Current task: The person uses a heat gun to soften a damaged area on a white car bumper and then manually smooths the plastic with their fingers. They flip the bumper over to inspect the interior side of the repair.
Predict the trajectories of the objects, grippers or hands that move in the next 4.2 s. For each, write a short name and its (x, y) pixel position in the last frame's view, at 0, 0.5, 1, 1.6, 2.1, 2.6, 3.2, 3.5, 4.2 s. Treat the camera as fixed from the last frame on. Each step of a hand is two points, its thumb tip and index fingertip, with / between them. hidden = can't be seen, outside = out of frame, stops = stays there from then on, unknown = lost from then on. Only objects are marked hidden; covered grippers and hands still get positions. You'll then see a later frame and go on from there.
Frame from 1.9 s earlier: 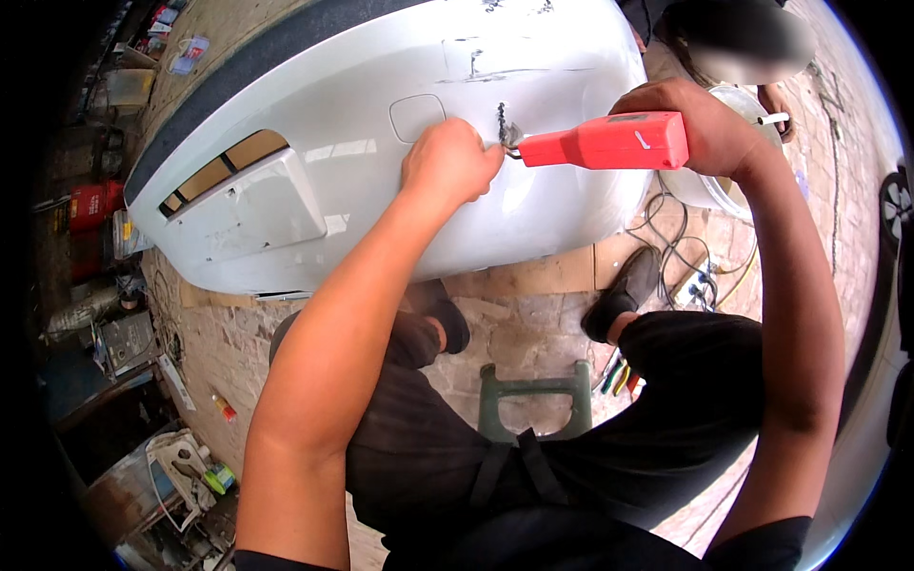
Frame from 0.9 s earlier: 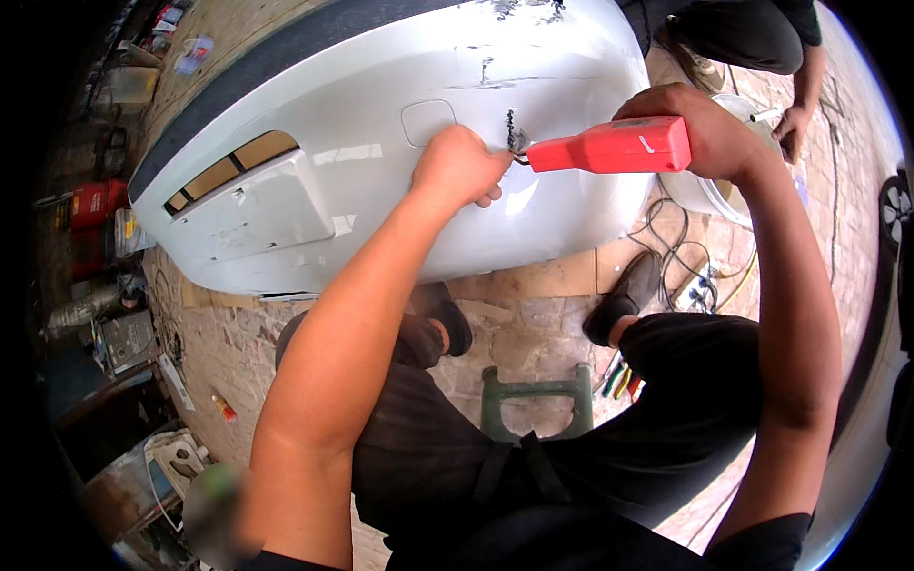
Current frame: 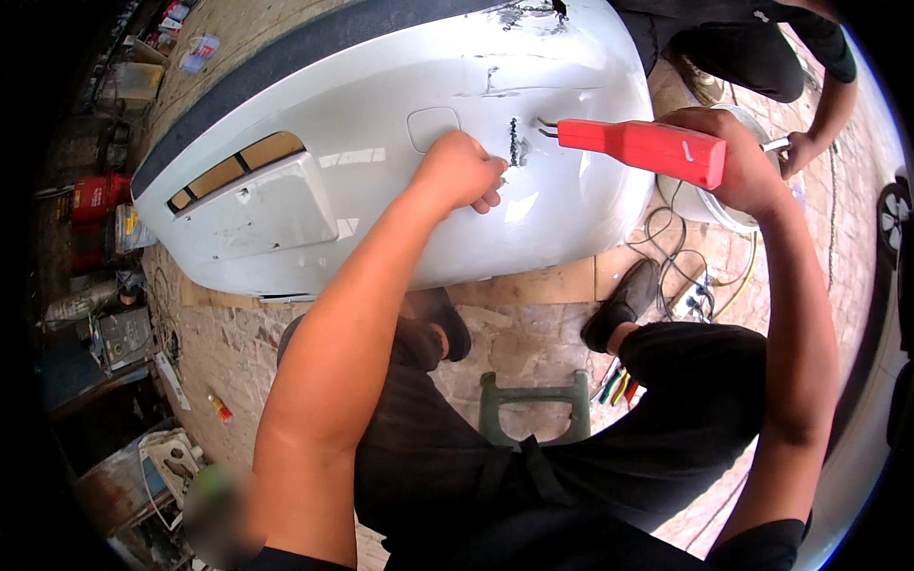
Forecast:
red hot stapler gun: (646, 147) (624, 153) (663, 157) (705, 161) (704, 161) (793, 278) (666, 385) (653, 396) hidden
left hand: (501, 165)/(491, 188) (462, 165)/(459, 178) (483, 209)/(500, 178) (480, 215)/(506, 169) (476, 205)/(508, 163) (471, 212)/(469, 196) (438, 287)/(452, 283) (448, 256)/(443, 229) (583, 344)/(583, 306)
right hand: (674, 170)/(657, 134) (652, 173)/(635, 132) (691, 174)/(673, 136) (729, 188)/(722, 148) (728, 188)/(720, 149) (770, 298)/(785, 276) (650, 399)/(667, 398) (639, 395)/(645, 405) (807, 321)/(793, 312)

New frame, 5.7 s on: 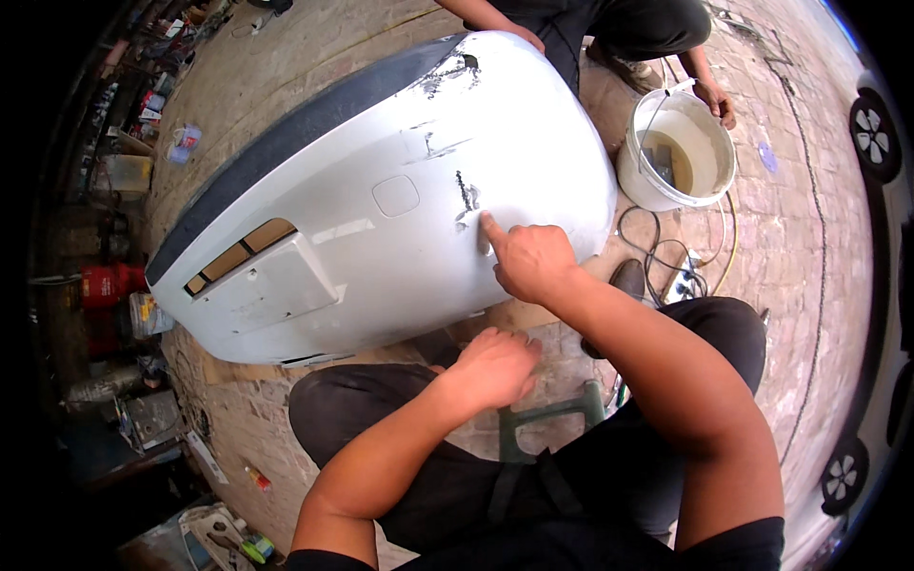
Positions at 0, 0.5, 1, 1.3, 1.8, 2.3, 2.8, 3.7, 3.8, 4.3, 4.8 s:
small metal welding staple: hidden hidden hidden hidden hidden hidden (681, 375) (729, 428) (737, 443) hidden hidden
left hand: (527, 378)/(527, 353) (509, 337)/(510, 308) (479, 385)/(480, 362) (473, 408)/(469, 388) (462, 410)/(456, 393) (462, 410)/(456, 396) (495, 349)/(492, 336) (702, 488)/(718, 475) (711, 469)/(725, 460) (696, 442)/(699, 440) (687, 481)/(709, 468)
right hand: (506, 263)/(496, 223) (765, 299)/(773, 314) (648, 408)/(648, 410) (636, 372)/(641, 370) (664, 349)/(669, 350) (668, 347)/(668, 351) (687, 369)/(684, 371) (736, 421)/(734, 424) (744, 434)/(743, 441) (693, 388)/(687, 378) (658, 392)/(655, 397)

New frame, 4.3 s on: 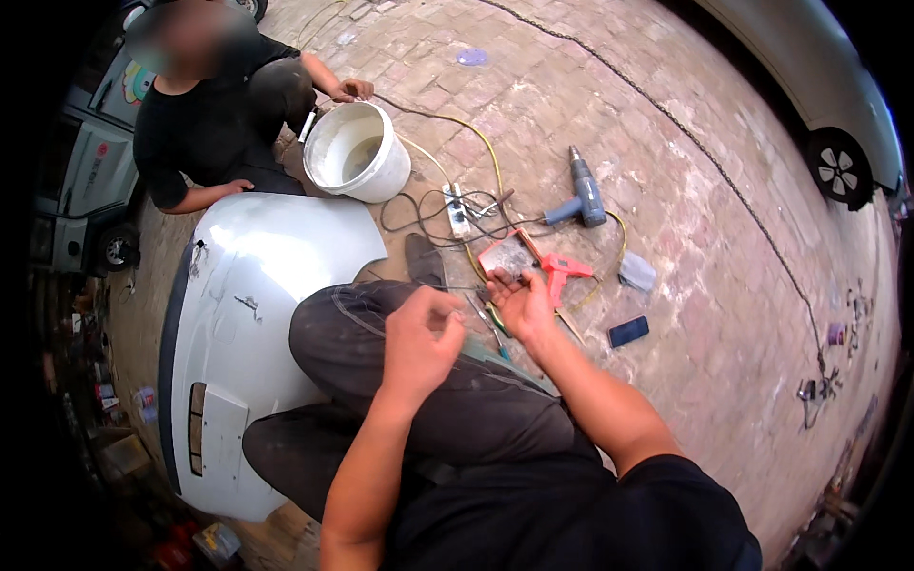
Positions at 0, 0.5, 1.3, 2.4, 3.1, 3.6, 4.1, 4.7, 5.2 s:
red hot stapler gun: (563, 271) (567, 272) (446, 95) (297, 372) (313, 366) (323, 360) (314, 365) (315, 368) (323, 390)
small metal welding staple: hidden hidden (243, 399) (219, 464) (226, 457) (226, 443) (222, 445) (220, 440) (246, 367)
left hand: (455, 314)/(453, 311) (373, 352)/(368, 330) (245, 406)/(241, 382) (223, 474)/(211, 451) (229, 468)/(219, 444) (229, 454)/(218, 430) (223, 455)/(215, 432) (224, 451)/(211, 428) (233, 396)/(226, 372)
right hand: (522, 270)/(507, 268) (556, 293)/(564, 298) (400, 187)/(409, 155) (316, 417)/(319, 393) (332, 407)/(333, 391) (338, 399)/(329, 385) (334, 406)/(329, 390) (327, 406)/(328, 392) (342, 417)/(327, 401)

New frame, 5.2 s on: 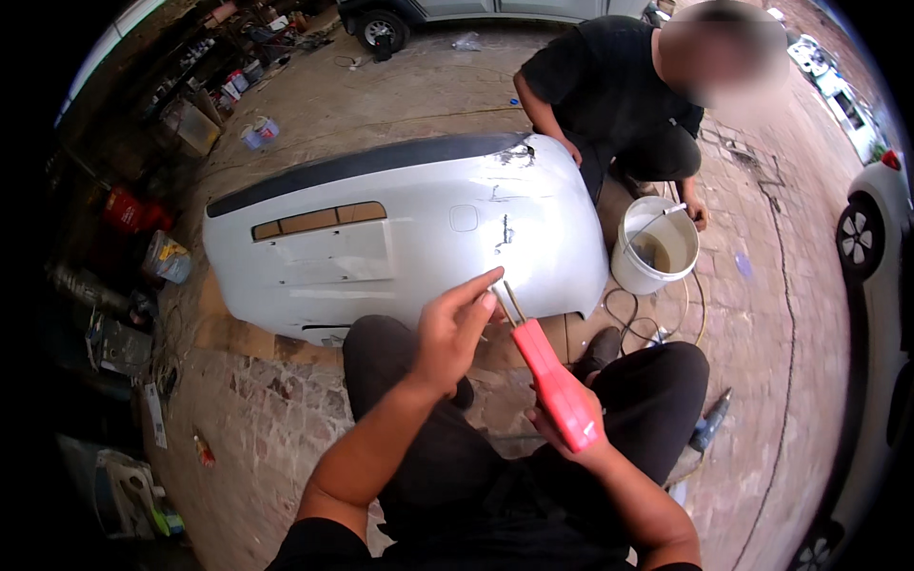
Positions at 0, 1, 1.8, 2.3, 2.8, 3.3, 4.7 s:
red hot stapler gun: (554, 385) (505, 324) stops
small metal welding staple: (497, 284) (507, 262) stops
left hand: (491, 300)/(500, 274) (469, 224)/(471, 208) (471, 227)/(470, 213) (473, 234)/(475, 220) (478, 233)/(478, 222) unknown
right hand: (529, 411)/(534, 389) (464, 345)/(474, 327) (457, 338)/(470, 323) (461, 341)/(472, 324) (460, 343)/(470, 328) stops

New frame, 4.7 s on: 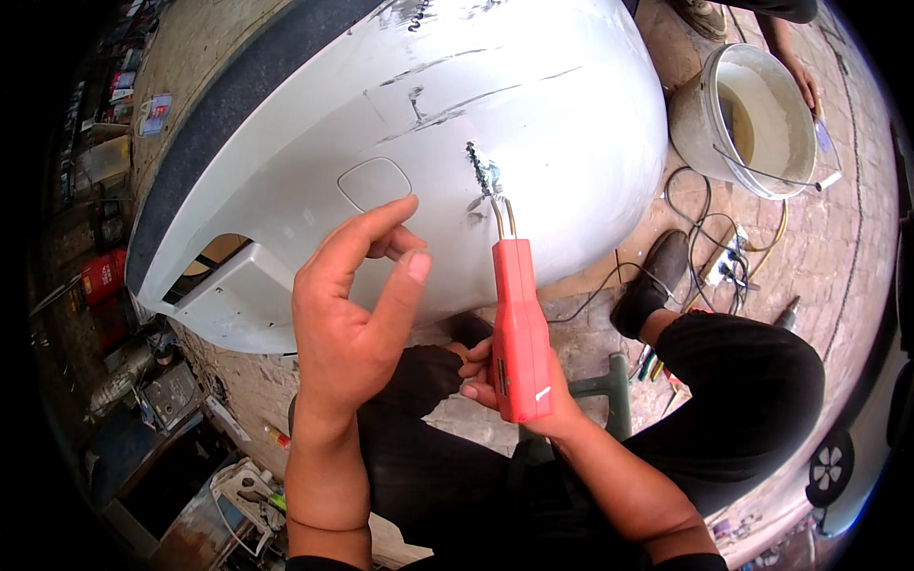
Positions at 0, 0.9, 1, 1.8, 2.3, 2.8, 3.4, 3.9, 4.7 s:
left hand: (420, 258)/(412, 205) (506, 362)/(469, 319) (504, 365)/(466, 322) (504, 366)/(463, 329) (505, 366)/(464, 331) (507, 366)/(463, 333) stops
right hand: (464, 392)/(473, 357) (465, 382)/(472, 356) (465, 385)/(472, 356) (471, 383)/(472, 355) (471, 385)/(472, 358) (469, 379)/(471, 353) (470, 379)/(473, 357) (469, 378)/(475, 358) (484, 373)/(480, 354)

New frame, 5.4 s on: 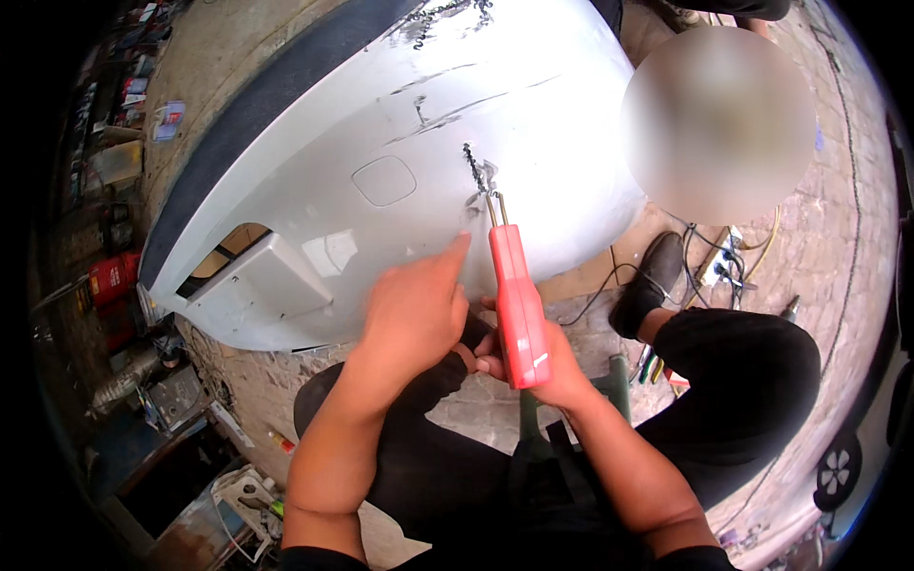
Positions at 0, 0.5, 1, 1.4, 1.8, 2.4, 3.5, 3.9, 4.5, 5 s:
red hot stapler gun: (517, 308) (519, 297) (509, 289) (504, 292) (500, 293) (499, 293) (509, 288) (518, 284) (605, 303) (577, 295)
left hand: (455, 285)/(464, 241) (464, 273)/(481, 197) (463, 232)/(460, 216) (477, 179)/(466, 160) (475, 169)/(477, 153) (433, 249)/(444, 223) (469, 264)/(475, 205) (478, 252)/(476, 204) (496, 278)/(485, 277) (493, 260)/(470, 269)
right hand: (479, 366)/(485, 323) (483, 350)/(485, 308) (475, 343)/(480, 291) (471, 347)/(473, 296) (468, 351)/(474, 321) (466, 350)/(471, 321) (470, 335)/(478, 307) (479, 331)/(491, 312) (553, 318)/(573, 296) (542, 313)/(556, 311)

